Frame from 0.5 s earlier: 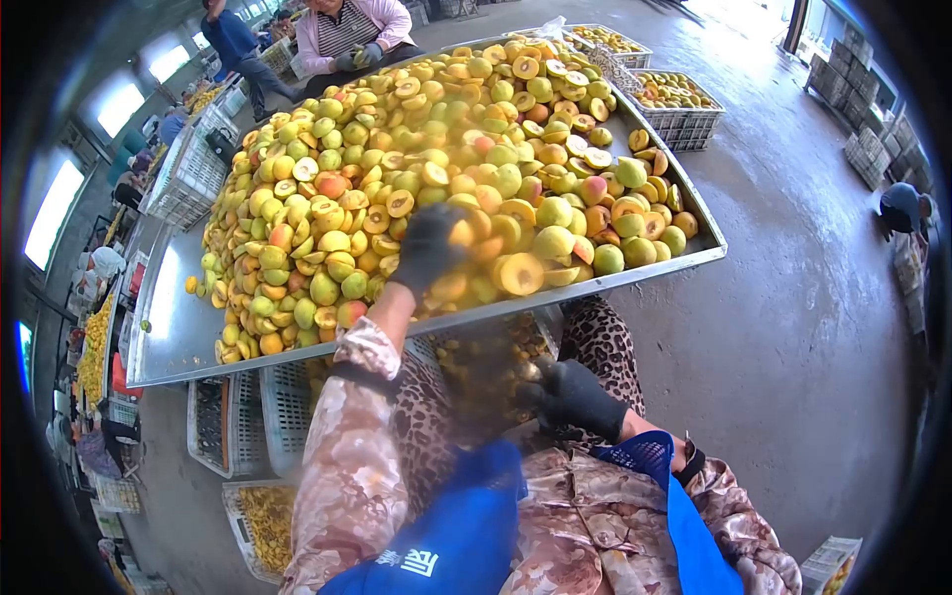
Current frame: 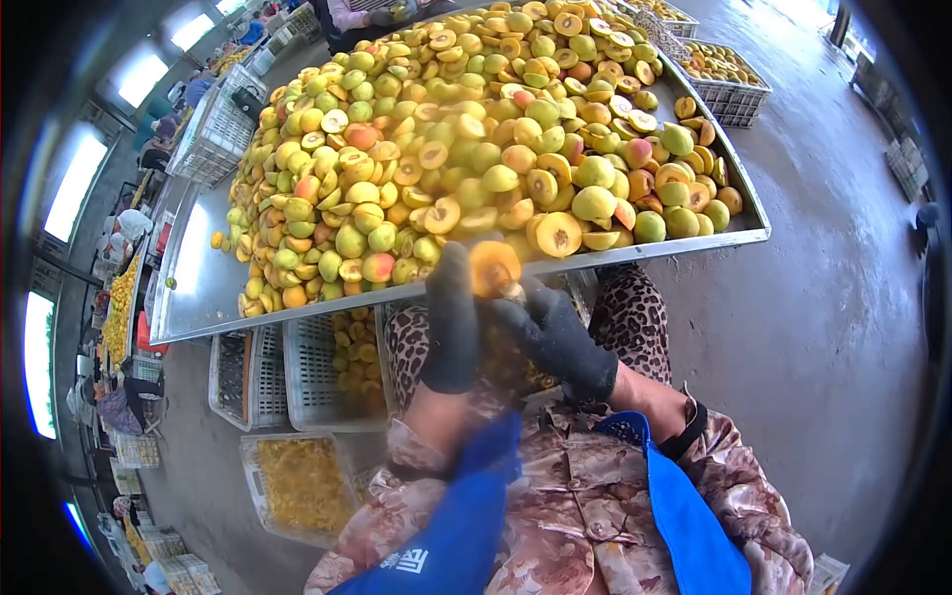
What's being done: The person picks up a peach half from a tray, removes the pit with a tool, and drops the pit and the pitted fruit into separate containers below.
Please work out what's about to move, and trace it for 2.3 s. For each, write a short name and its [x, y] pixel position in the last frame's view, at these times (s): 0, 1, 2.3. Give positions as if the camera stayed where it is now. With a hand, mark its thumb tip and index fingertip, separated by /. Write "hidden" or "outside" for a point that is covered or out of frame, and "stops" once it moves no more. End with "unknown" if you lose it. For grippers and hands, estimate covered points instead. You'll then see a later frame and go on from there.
orange peach half: [494, 268] [344, 333] hidden
metal pitting tool: [513, 292] [531, 334] [538, 289]
left hand: [445, 245]/[494, 245] [375, 247]/[362, 234] [482, 253]/[514, 246]
right hand: [494, 309]/[504, 297] [531, 343]/[543, 333] [523, 308]/[523, 305]

